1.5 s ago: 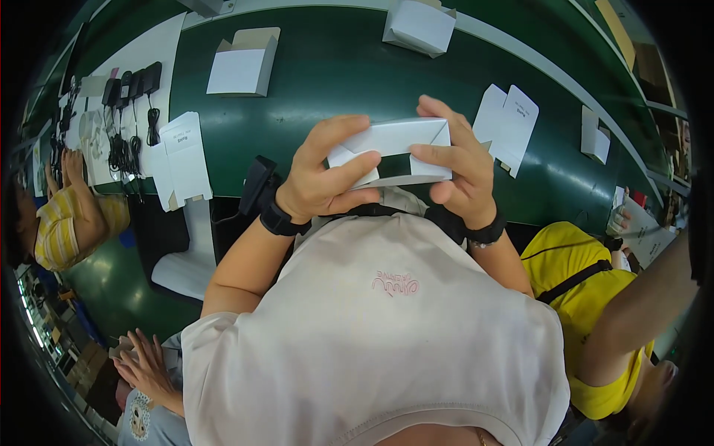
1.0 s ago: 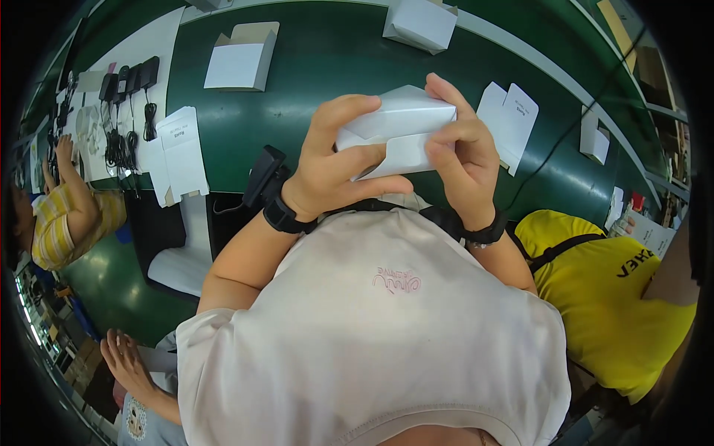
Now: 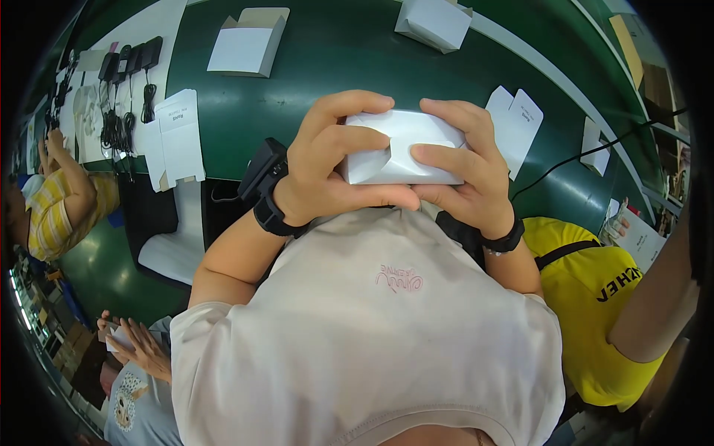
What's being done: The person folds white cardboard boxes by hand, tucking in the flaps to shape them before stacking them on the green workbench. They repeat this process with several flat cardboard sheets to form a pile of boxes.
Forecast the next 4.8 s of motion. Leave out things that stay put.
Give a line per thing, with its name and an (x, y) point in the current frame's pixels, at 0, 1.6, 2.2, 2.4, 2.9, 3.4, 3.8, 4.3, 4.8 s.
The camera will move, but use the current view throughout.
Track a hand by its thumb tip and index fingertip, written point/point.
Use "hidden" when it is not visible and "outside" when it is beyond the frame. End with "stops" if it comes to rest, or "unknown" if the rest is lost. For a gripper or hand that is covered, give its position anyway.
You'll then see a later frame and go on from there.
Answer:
white cardboard box: (404, 147) (419, 124) (410, 109) (411, 119) (408, 131) (402, 127) (402, 121) (402, 122) (398, 117)
left hand: (409, 210)/(386, 140) (397, 171)/(383, 101) (402, 168)/(434, 66) (397, 169)/(434, 71) (413, 169)/(447, 117) (409, 165)/(440, 131) (411, 167)/(435, 121) (407, 172)/(407, 101) (410, 176)/(403, 103)
right hand: (410, 195)/(414, 150) (434, 184)/(495, 100) (440, 151)/(463, 67) (436, 153)/(471, 68) (424, 145)/(445, 74) (425, 123)/(440, 68) (416, 107)/(436, 62) (432, 111)/(434, 65) (409, 123)/(431, 67)

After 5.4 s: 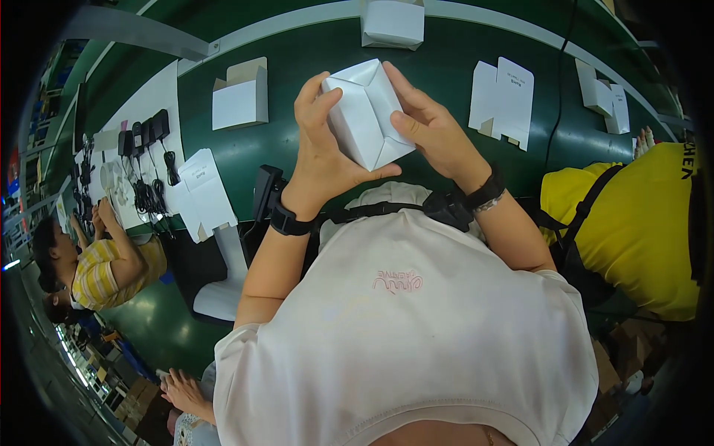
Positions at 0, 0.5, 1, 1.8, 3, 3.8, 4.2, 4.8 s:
white cardboard box: (368, 115) (385, 140) (387, 132) (373, 116) (375, 81) (393, 117) (413, 115) (495, 43)
left hand: (398, 170)/(340, 92) (397, 207)/(357, 103) (400, 189)/(369, 103) (390, 158)/(381, 88) (349, 93)/(339, 69) (369, 123)/(343, 82) (351, 115)/(323, 74) (364, 31)/(322, 26)
right hand: (393, 114)/(382, 72) (403, 145)/(375, 77) (416, 132)/(400, 60) (387, 131)/(395, 70) (406, 113)/(422, 51) (451, 101)/(472, 38) (448, 111)/(448, 114) (532, 61)/(522, 56)

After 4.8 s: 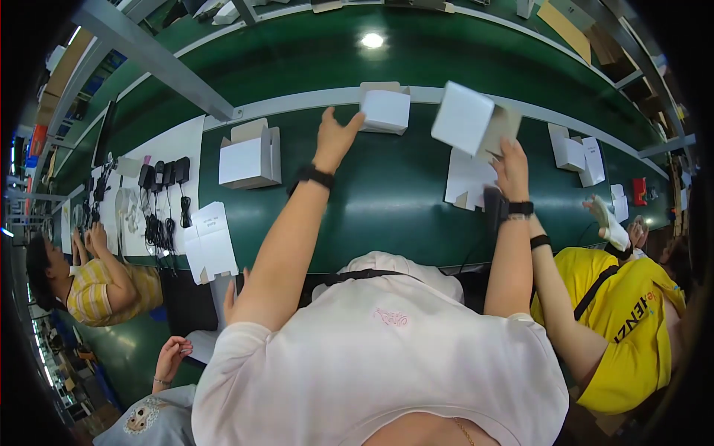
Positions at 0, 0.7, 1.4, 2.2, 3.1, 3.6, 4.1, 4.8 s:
white cardboard box: (473, 123) (413, 77) (389, 132) (372, 150) (368, 125) stops
white cardboard box: (385, 109) (389, 100) (368, 174) (367, 200) (361, 173) stops
white cardboard box blank: (470, 178) (470, 178) (470, 178) (470, 178) (470, 178) (499, 174) (420, 181) (411, 143)
left hand: (363, 116)/(330, 107) (390, 163)/(375, 127) (372, 205)/(356, 169) (365, 211)/(354, 190) (343, 170)/(329, 163) (375, 191)/(364, 167) (386, 169)/(368, 140) (380, 224)/(375, 204)
right hand: (505, 135)/(498, 131) (448, 71)/(446, 69) (410, 109)/(415, 108) (402, 151)/(404, 134) (490, 180)/(522, 167) (518, 185)/(532, 164) (476, 172)/(455, 153) (451, 173)/(461, 138)

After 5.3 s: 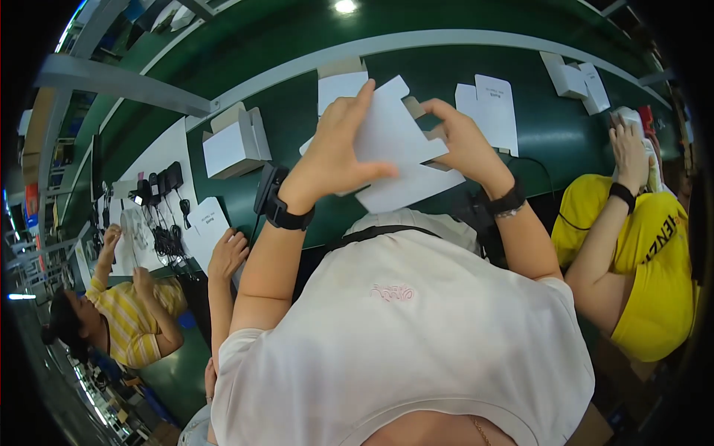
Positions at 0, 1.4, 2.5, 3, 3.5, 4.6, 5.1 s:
white cardboard box blank: (393, 147) (380, 133) (372, 136) (365, 118) (365, 133) (384, 162) (385, 176)
left hand: (394, 182)/(373, 84) (363, 134)/(355, 123) (365, 154)/(343, 112) (374, 147)/(311, 103) (354, 145)/(315, 108) (374, 191)/(364, 161) (385, 211)/(342, 157)
right hand: (418, 151)/(417, 116) (419, 117)/(419, 98) (407, 118)/(415, 81) (399, 129)/(412, 79) (403, 110)/(391, 84) (414, 169)/(402, 115) (408, 194)/(417, 163)

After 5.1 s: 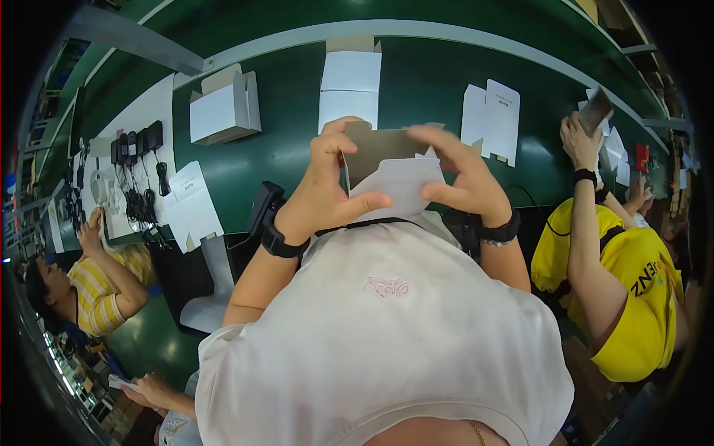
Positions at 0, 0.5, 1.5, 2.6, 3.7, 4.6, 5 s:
white cardboard box blank: (393, 171) (389, 163) (379, 143) (374, 155) (383, 171) (384, 154) (391, 150)
left hand: (389, 208)/(354, 144) (377, 161)/(341, 122) (358, 110)/(350, 94) (354, 131)/(330, 112) (362, 143)/(373, 159) (369, 133)/(362, 139) (393, 181)/(380, 136)
right hand: (417, 195)/(428, 162) (419, 158)/(432, 133) (412, 110)/(409, 90) (412, 127)/(424, 114) (408, 139)/(396, 145) (397, 167)/(393, 145) (395, 180)/(403, 144)

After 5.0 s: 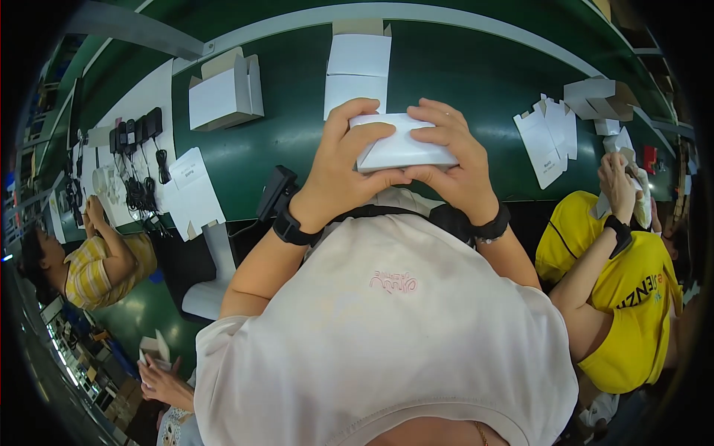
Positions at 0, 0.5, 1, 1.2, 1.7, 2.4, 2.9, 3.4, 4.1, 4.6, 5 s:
white cardboard box blank: (402, 143) (405, 145) (403, 146) (405, 148) (404, 144) (399, 142) (397, 138) (394, 127) (387, 141) (395, 146) (375, 142)
left hand: (402, 174)/(391, 127) (395, 166)/(395, 139) (400, 174)/(392, 153) (397, 176)/(392, 151) (397, 169)/(382, 139) (399, 167)/(371, 146) (397, 166)/(372, 168) (400, 154)/(350, 126) (401, 163)/(366, 126) (403, 171)/(372, 118) (383, 180)/(333, 115)
right hand: (405, 174)/(415, 136) (404, 172)/(413, 152) (408, 179)/(416, 165) (412, 182)/(422, 163) (408, 181)/(398, 158) (402, 173)/(414, 108) (425, 135)/(423, 83) (417, 151)/(435, 72) (392, 166)/(381, 140) (402, 174)/(393, 126) (413, 146)/(402, 111)

